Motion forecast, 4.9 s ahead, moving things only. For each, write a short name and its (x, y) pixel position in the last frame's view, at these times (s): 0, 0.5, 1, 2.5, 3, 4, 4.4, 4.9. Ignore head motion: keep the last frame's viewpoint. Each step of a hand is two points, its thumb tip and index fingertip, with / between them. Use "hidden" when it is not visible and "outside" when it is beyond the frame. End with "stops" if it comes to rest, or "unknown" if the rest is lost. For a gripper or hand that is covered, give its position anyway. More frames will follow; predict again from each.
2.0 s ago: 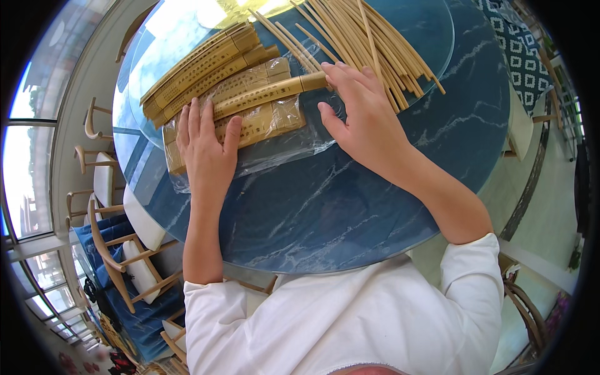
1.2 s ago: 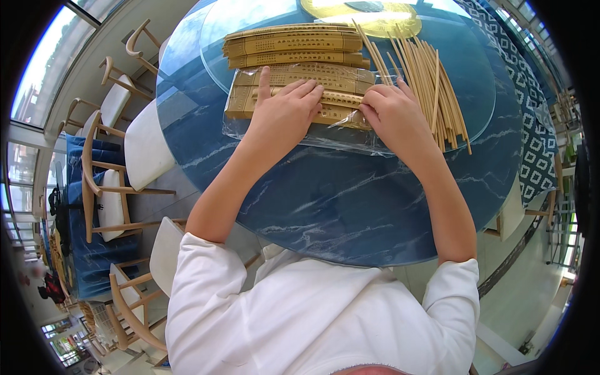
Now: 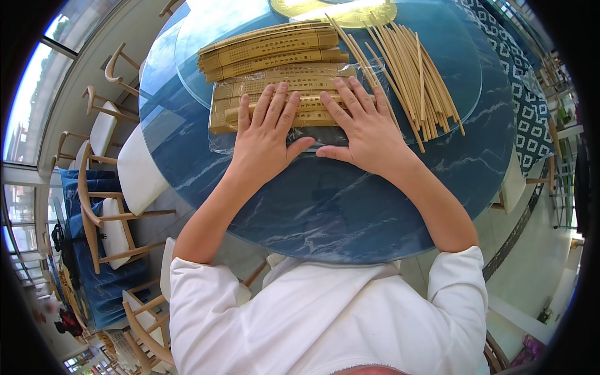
printed brown paper chopstick sleeve: (307, 106) (303, 104) (299, 104) (269, 35) (271, 34) hidden hidden hidden
left hand: (310, 140)/(295, 93) (289, 120)/(285, 95) (280, 121)/(266, 96) (260, 51)/(242, 35) (271, 55)/(249, 30) (343, 121)/(333, 85) (349, 132)/(335, 84) (352, 137)/(338, 85)
right hand: (318, 152)/(322, 93) (318, 145)/(321, 97) (318, 147)/(319, 100) (286, 65)/(291, 28) (288, 64)/(294, 16) (364, 117)/(368, 107) (354, 124)/(353, 107) (344, 120)/(348, 106)

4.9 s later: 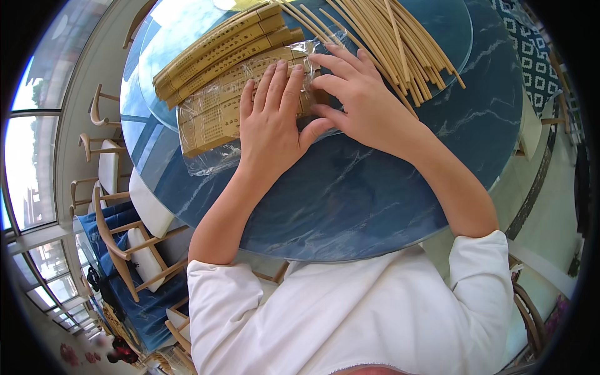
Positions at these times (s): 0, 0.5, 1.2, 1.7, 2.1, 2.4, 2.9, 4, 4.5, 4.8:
printed brown paper chopstick sleeve: hidden hidden hidden hidden hidden (301, 99) (391, 35) (336, 67) (317, 68) (301, 88)
left hand: (331, 121)/(298, 68) (329, 119)/(295, 66) (316, 120)/(286, 71) unknown
right hand: (317, 104)/(318, 88) (325, 84)/(329, 79) (313, 99)/(314, 94) (309, 97)/(314, 91) (306, 95)/(309, 90) (326, 70)/(329, 64) (442, 9)/(435, 16) (381, 40)/(379, 42) (382, 40)/(379, 40) (377, 49)/(377, 46)

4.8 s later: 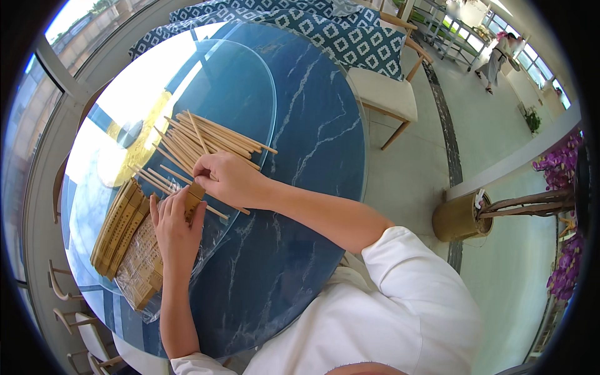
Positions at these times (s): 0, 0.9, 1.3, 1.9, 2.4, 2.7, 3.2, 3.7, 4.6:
printed brown paper chopstick sleeve: (171, 239) (177, 236) (176, 234) (154, 237) (153, 237) stops
light wooden chopstick: (202, 142) (202, 142) (202, 160) (215, 116) (219, 123) (218, 125) (217, 127) (221, 131) (222, 129)
left hand: (199, 203)/(186, 188) (203, 205)/(188, 191) (202, 204)/(187, 192) (163, 198)/(171, 197) (168, 203)/(169, 192) (169, 205)/(170, 193) (167, 202)/(169, 196) (171, 208)/(171, 198) (173, 208)/(176, 202)
right hand: (198, 180)/(199, 176) (210, 166)/(207, 150) (217, 169)/(213, 156) (278, 67)/(275, 73) (281, 67)/(274, 73) (278, 68)/(272, 76) (278, 69)/(271, 76) (281, 67)/(275, 80) (291, 61)/(277, 77)

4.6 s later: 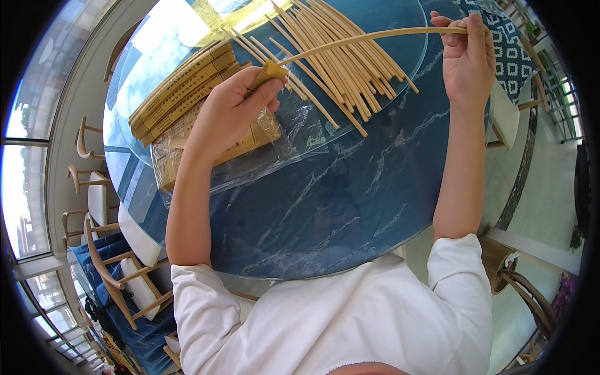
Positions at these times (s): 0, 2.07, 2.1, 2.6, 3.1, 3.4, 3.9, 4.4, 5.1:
printed brown paper chopstick sleeve: (228, 115) (233, 124) (234, 124) (235, 127) (237, 132) (236, 132) (239, 136) (236, 137) (233, 137)
light wooden chopstick: (375, 35) (377, 52) (377, 52) (376, 55) (370, 59) stops
left hand: (276, 86)/(278, 82) (281, 98)/(287, 99) (280, 99)/(287, 100) (286, 104)/(294, 101) (286, 111)/(298, 101) (285, 111)/(298, 97) (286, 112)/(300, 92) (283, 109)/(289, 91) (283, 109)/(290, 90)
right hand: (478, 25)/(460, 28) (472, 14)/(459, 32) (470, 15)/(458, 32) (460, 13)/(451, 31) (447, 14)/(440, 29) (451, 14)/(443, 29) (447, 14)/(439, 26) (451, 20)/(441, 27) (450, 15)/(441, 21)

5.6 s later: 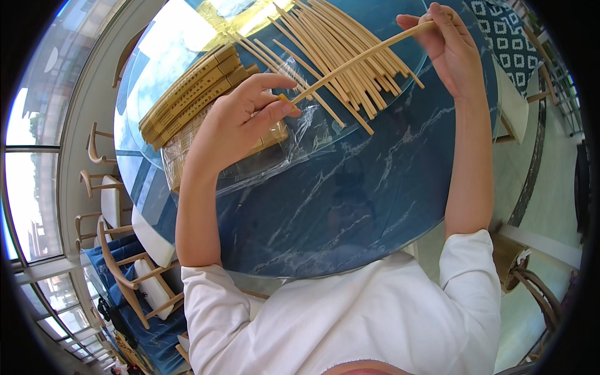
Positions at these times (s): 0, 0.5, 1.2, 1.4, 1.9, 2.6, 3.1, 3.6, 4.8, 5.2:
printed brown paper chopstick sleeve: (236, 137) (234, 139) (236, 135) (235, 134) (242, 136) (245, 132) (245, 134) (238, 153) (221, 151) (221, 151)
light wooden chopstick: (367, 53) (364, 55) (338, 67) (325, 73) (308, 94) hidden hidden hidden hidden hidden
light wooden chopstick: (326, 84) (326, 84) (326, 84) (326, 84) (326, 84) hidden hidden (327, 83) (349, 50) (342, 57)
left hand: (284, 107)/(291, 86) (279, 108)/(290, 82) (285, 103)/(290, 72) (286, 101)/(289, 72) (301, 103)/(302, 73) (299, 101)/(299, 64) (297, 102)/(296, 59) (292, 111)/(286, 82) (243, 118)/(239, 115) (245, 121)/(242, 119)
right hand: (443, 8)/(434, 13) (440, 8)/(432, 18) (403, 10)/(400, 35) (388, 22)/(380, 43) (328, 86)/(326, 79) (319, 106)/(314, 84) (320, 108)/(312, 93) (348, 108)/(357, 97) (430, 6)/(415, 15) (416, 16)/(401, 18)

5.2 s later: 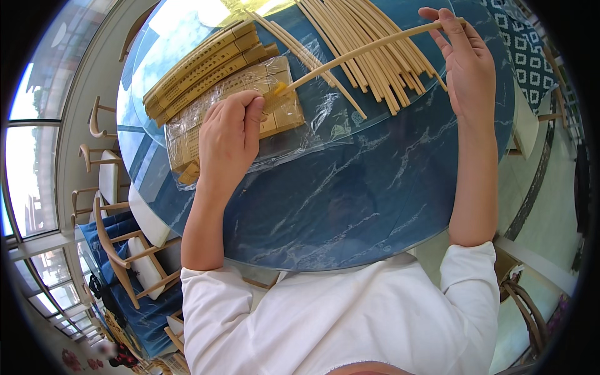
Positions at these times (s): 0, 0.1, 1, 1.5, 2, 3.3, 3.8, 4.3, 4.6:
printed brown paper chopstick sleeve: (230, 132) (229, 132) (240, 130) (256, 143) (255, 139) (275, 122) (257, 134) (216, 99) (189, 58)
light wooden chopstick: (367, 48) (351, 55) (312, 93) hidden hidden hidden hidden hidden hidden
left hand: (259, 102)/(255, 100) (260, 104)/(256, 101) (273, 109)/(270, 105) (295, 121)/(293, 118) (286, 116)/(283, 113) (283, 129)/(270, 98) (263, 143)/(250, 119) (210, 114)/(201, 100) (177, 77)/(173, 67)
right hand: (449, 19)/(433, 17) (428, 22)/(412, 22) (343, 89)/(353, 64) (327, 124)/(325, 91) (327, 124)/(322, 105) (343, 97)/(340, 91) (323, 120)/(318, 111) (267, 75)/(261, 68) (222, 40)/(220, 31)

